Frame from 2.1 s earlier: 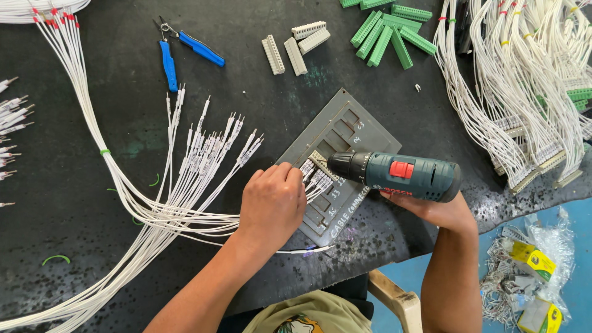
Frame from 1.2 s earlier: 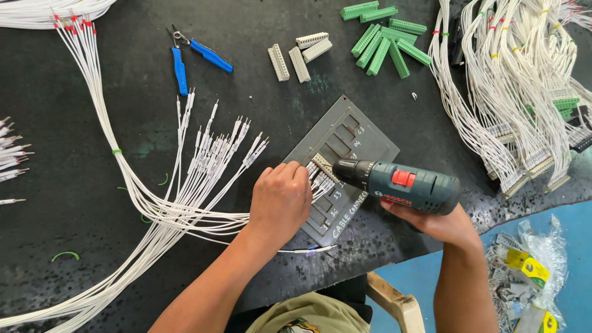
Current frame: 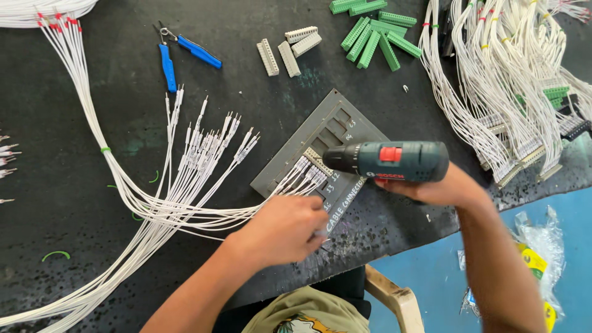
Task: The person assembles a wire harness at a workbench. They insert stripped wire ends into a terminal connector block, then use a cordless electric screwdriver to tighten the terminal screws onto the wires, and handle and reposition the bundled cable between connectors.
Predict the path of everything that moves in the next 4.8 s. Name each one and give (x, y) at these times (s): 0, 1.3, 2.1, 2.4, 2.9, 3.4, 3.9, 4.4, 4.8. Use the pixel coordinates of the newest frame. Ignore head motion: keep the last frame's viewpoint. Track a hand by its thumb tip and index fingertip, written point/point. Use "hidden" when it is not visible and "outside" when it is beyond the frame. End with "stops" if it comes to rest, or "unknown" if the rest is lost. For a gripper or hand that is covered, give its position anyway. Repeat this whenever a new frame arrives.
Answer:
teal cordless screwdriver: (392, 162) (389, 168) (391, 171) (391, 173) (391, 172) (391, 174) (398, 180) (398, 174) (391, 177)
left hand: (319, 240)/(309, 231) (321, 194)/(316, 195) (300, 182)/(294, 184) (300, 179)/(292, 186) (302, 176)/(293, 184) (301, 177)/(295, 183) (294, 180)/(294, 183) stops
right hand: (382, 190)/(376, 170) (381, 192)/(383, 175) (383, 194)/(383, 176) (382, 193)/(383, 175) (381, 192)/(385, 173) (380, 200)/(381, 183) (384, 204)/(386, 186) (392, 200)/(390, 182) (404, 185)/(385, 153)

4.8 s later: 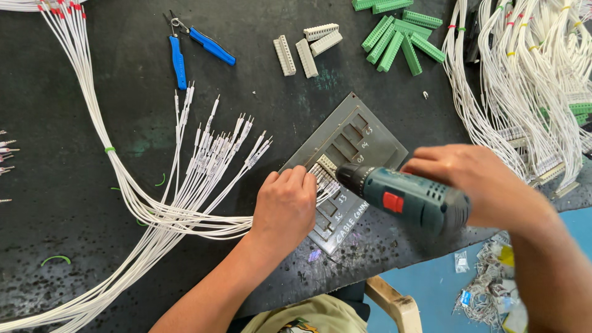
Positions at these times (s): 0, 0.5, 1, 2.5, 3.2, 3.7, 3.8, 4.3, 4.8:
teal cordless screwdriver: (407, 197) (399, 165) (396, 203) (426, 197) stops
white wire bundle with beige terminal connector: (183, 220) (184, 217) (182, 227) (144, 228) (176, 237) (156, 235) (157, 239) (152, 233) (180, 235)
left hand: (304, 194)/(306, 195) (306, 193)/(308, 192) (318, 194)/(303, 187) (283, 172)/(300, 146) (288, 169)/(287, 165) (296, 169)/(295, 157) (295, 170)/(294, 159) (300, 174)/(301, 170) (311, 171)/(319, 177)
right hand: (421, 208)/(403, 172) (422, 179)/(398, 141) (419, 225)/(404, 188) (445, 236)/(454, 207) outside outside outside outside/(316, 323) (339, 148)/(324, 139)

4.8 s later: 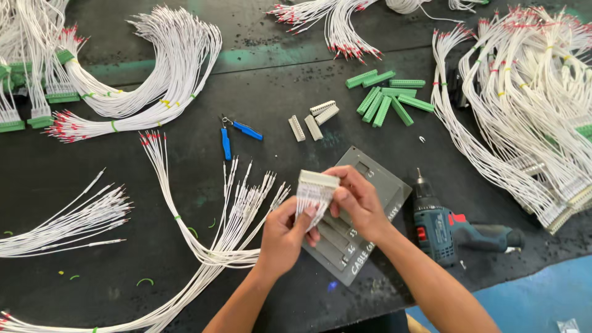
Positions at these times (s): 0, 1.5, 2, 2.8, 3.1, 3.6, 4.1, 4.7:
white wire bundle with beige terminal connector: (220, 259) (232, 256) (240, 256) (248, 269) (247, 269) (244, 271) stops
left hand: (313, 208)/(322, 213) (329, 222)/(319, 235) (322, 220)/(325, 216) (315, 216)/(317, 222) (317, 215)/(317, 220) (315, 214)/(317, 219) (318, 217)/(318, 220) (319, 217)/(323, 215)
right hand: (335, 188)/(326, 183) (343, 178)/(340, 184) (348, 190)/(339, 184) (339, 194)/(328, 193) (339, 195)/(328, 194) (337, 194)/(325, 195) stops

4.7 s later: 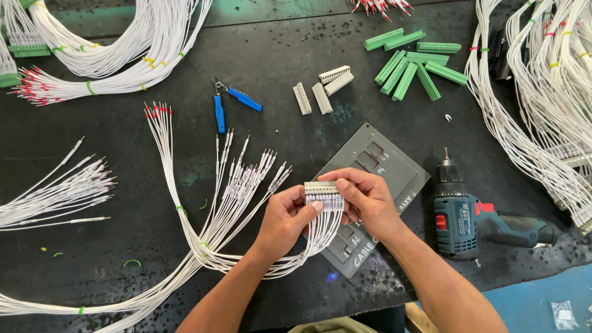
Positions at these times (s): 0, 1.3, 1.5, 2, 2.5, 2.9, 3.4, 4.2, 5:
left hand: (319, 204)/(324, 201) (324, 209)/(331, 200) (324, 209)/(331, 202) (326, 214)/(333, 205) (327, 213)/(332, 207) (329, 214)/(336, 210) (326, 214)/(339, 211) (332, 221)/(338, 217) (305, 195)/(315, 194)
right hand: (341, 181)/(323, 183) (337, 186)/(320, 188) (337, 186)/(321, 187) (337, 191)/(321, 189) (337, 186)/(319, 189) (336, 187)/(321, 190) (339, 183)/(321, 191) (337, 187)/(321, 194) (328, 200)/(330, 208)

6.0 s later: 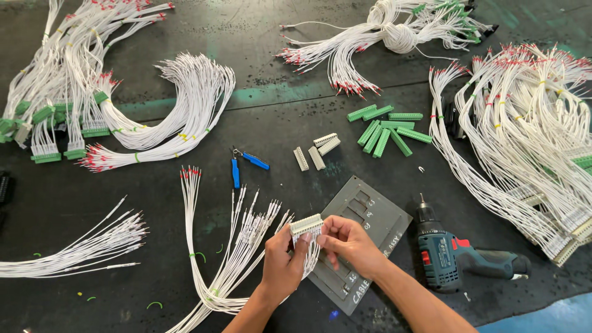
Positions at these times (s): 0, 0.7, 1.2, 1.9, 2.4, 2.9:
white wire bundle with beige terminal connector: (229, 305) (223, 301) (225, 300) (228, 301) (227, 301) (239, 296)
left hand: (306, 234)/(308, 234) (317, 241)/(318, 233) (318, 240)/(319, 232) (314, 245)/(319, 240) (314, 241)/(314, 243) (335, 296)/(331, 284)
right hand: (320, 236)/(324, 239) (323, 231)/(326, 235) (324, 232)/(326, 236) (334, 221)/(327, 227) (328, 233)/(327, 225) (359, 237)/(359, 228)

